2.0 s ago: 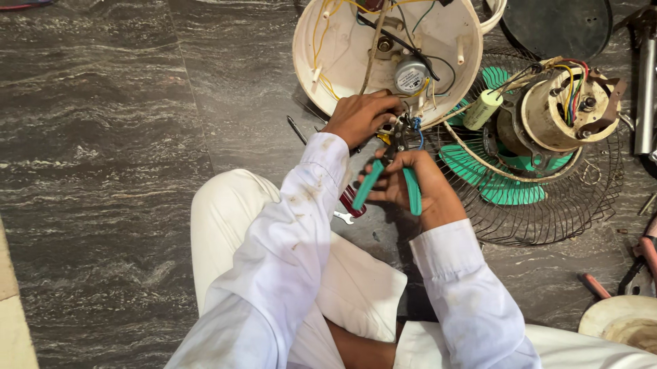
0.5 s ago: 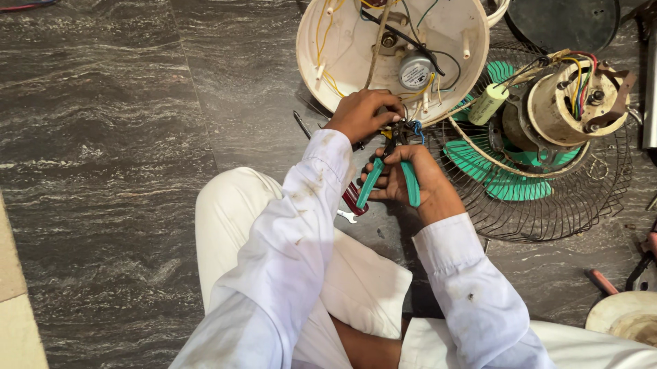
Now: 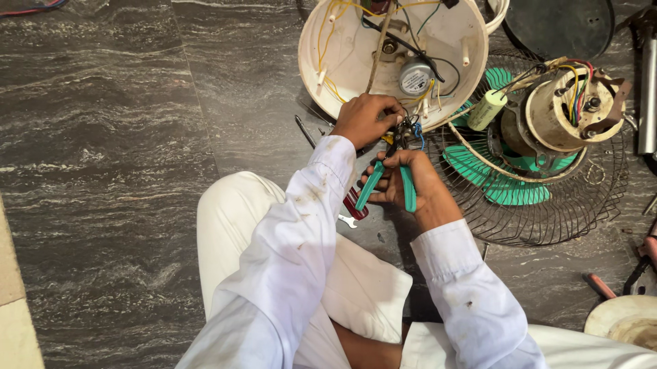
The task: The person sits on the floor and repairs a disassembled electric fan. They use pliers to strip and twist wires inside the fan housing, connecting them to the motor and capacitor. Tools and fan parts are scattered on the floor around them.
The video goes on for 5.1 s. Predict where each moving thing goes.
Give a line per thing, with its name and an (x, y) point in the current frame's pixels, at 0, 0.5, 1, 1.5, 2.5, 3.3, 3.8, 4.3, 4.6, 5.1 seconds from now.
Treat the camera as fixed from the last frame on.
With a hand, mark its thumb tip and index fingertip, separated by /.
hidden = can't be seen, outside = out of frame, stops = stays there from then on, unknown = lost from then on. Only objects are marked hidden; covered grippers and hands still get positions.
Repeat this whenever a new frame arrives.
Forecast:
teal-handled wire stripper pliers: (393, 170) (393, 171) (392, 172) (390, 169) (394, 177) (390, 174) (389, 188) stops
blue wire: (418, 131) (418, 131) (418, 131) (418, 131) (418, 131) (418, 131) (418, 131) (439, 115) (443, 115) (427, 124)
right hand: (389, 161)/(381, 157) (390, 163)/(379, 159) (390, 164)/(379, 158) (388, 164)/(379, 157) (386, 176)/(384, 164) (379, 166)/(380, 164) (403, 137)/(408, 133) (403, 124)/(412, 118) (409, 128)/(414, 120) (432, 141)/(446, 124)

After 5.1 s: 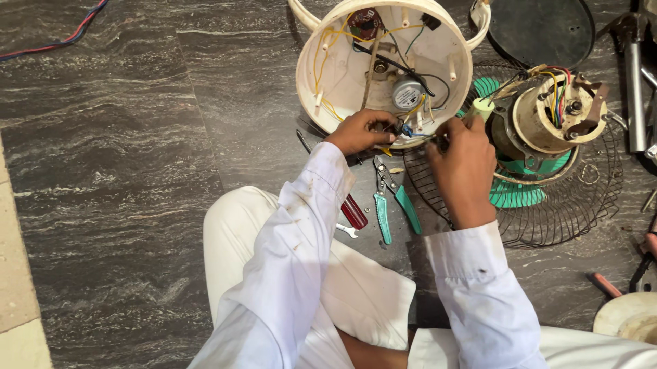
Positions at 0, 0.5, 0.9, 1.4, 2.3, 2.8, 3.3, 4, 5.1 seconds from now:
round cream plastic fan housing: (384, 72) (384, 75) (386, 75) (382, 75) (378, 78) (376, 78) (371, 80) stops
blue wire: (419, 134) (410, 138) (408, 135) (405, 137) (409, 133) (407, 136) (423, 149) (409, 139) (412, 145)
right hand: (429, 150)/(442, 133) (407, 149)/(410, 140) (414, 140)/(408, 146) (404, 145)/(399, 153) (404, 147)/(406, 151) (406, 144)/(404, 148) (403, 150)/(400, 157) (405, 144)/(397, 149) (412, 151)/(414, 153)

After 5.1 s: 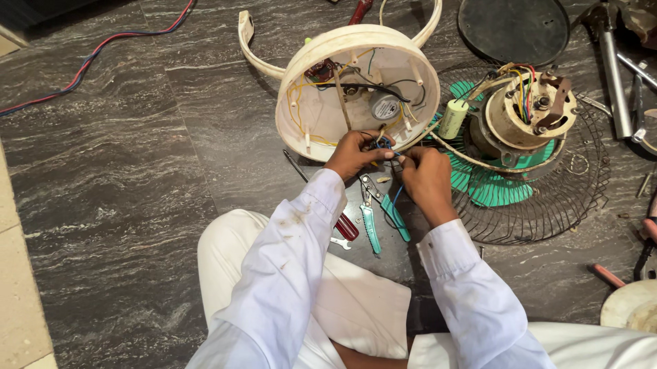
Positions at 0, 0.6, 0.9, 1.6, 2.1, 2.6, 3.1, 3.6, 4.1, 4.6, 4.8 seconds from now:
blue wire: (390, 154) (399, 159) (392, 160) (389, 149) (383, 150) (379, 135) (389, 149) (385, 150) (378, 132) (387, 146) (386, 148)
left hand: (391, 155)/(392, 145) (391, 150)/(392, 144) (390, 152)/(392, 144) (389, 145)/(393, 140) (386, 146)/(390, 141) (386, 148)/(390, 145) (383, 142)/(386, 140) stops
right hand: (404, 157)/(406, 158) (401, 176)/(412, 179) (397, 171)/(400, 170) (391, 160)/(400, 163) (386, 169)/(389, 167) (384, 154)/(381, 162) (401, 161)/(404, 164) (388, 157)/(384, 167) (384, 144)/(377, 159) (397, 159)/(404, 166) (396, 152)/(395, 158)

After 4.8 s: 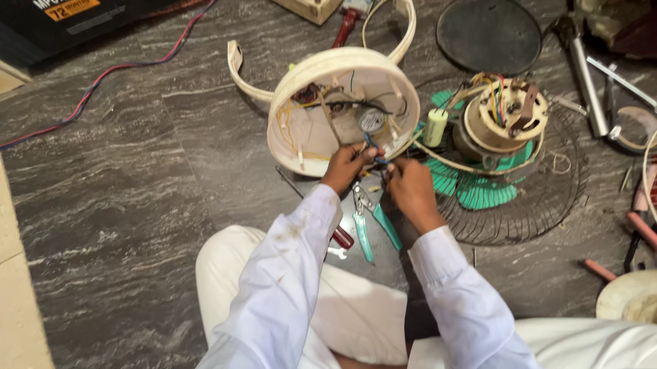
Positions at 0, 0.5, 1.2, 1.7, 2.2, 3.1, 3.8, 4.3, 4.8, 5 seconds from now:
blue wire: (379, 159) (374, 148) (381, 188) (381, 161) (384, 160) (382, 168) (381, 160) (371, 133) (380, 153) (374, 123)
right hand: (388, 162)/(388, 168) (360, 176)/(354, 182) (381, 171)/(374, 174) (380, 160)/(373, 171) (392, 172)/(396, 176) (383, 173)/(384, 181) (377, 182)/(378, 188) (377, 162)/(379, 163) (390, 164)/(392, 167) (373, 158)/(374, 164)

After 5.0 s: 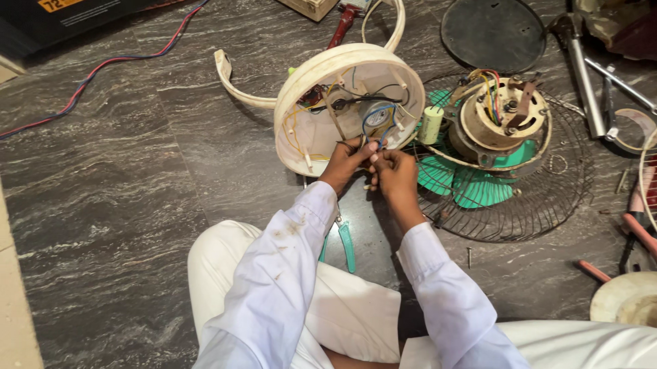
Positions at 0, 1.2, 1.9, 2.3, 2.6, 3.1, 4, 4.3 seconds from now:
blue wire: (372, 121) (375, 142) (401, 140) (418, 126) (428, 112) (421, 116) (391, 156) (389, 154)
left hand: (373, 146)/(382, 144) (378, 150)/(384, 143) (384, 165)/(391, 149) (391, 161)/(391, 149) (387, 148)/(394, 151) (394, 166)/(392, 154) (389, 163)/(389, 152) (390, 159)/(385, 149)
right hand: (370, 156)/(370, 162) (390, 161)/(383, 167) (375, 147)/(381, 137) (428, 127)/(417, 134) (444, 131)/(437, 137) (436, 129)/(430, 141) (401, 147)/(410, 132) (386, 166)/(396, 164)

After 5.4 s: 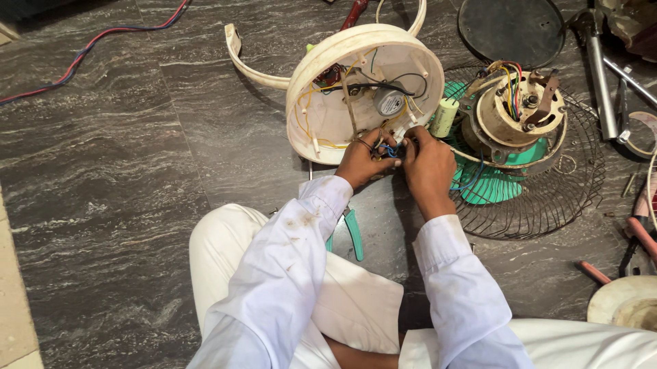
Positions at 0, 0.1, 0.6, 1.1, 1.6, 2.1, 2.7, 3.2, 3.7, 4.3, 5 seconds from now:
blue wire: (392, 152) (390, 149) (393, 147) (413, 139) (409, 144) (393, 222) (398, 219) (386, 207) (378, 204) (372, 218) (379, 209)
left hand: (399, 165)/(389, 146) (399, 159)/(389, 146) (390, 139)/(389, 146) (389, 150)/(397, 143) (397, 149)/(395, 146) (384, 144)/(382, 149) (387, 141)/(387, 140) (382, 137)/(385, 140) (382, 137)/(388, 142) (374, 134)/(373, 138) (383, 137)/(386, 140)
right hand: (407, 142)/(411, 138) (407, 142)/(407, 137) (384, 154)/(399, 158) (425, 133)/(432, 152) (426, 139)/(428, 150) (396, 162)/(398, 162) (405, 155)/(408, 151) (382, 156)/(378, 160) (384, 153)/(384, 160) (385, 153)/(386, 152) (384, 152)/(389, 152)

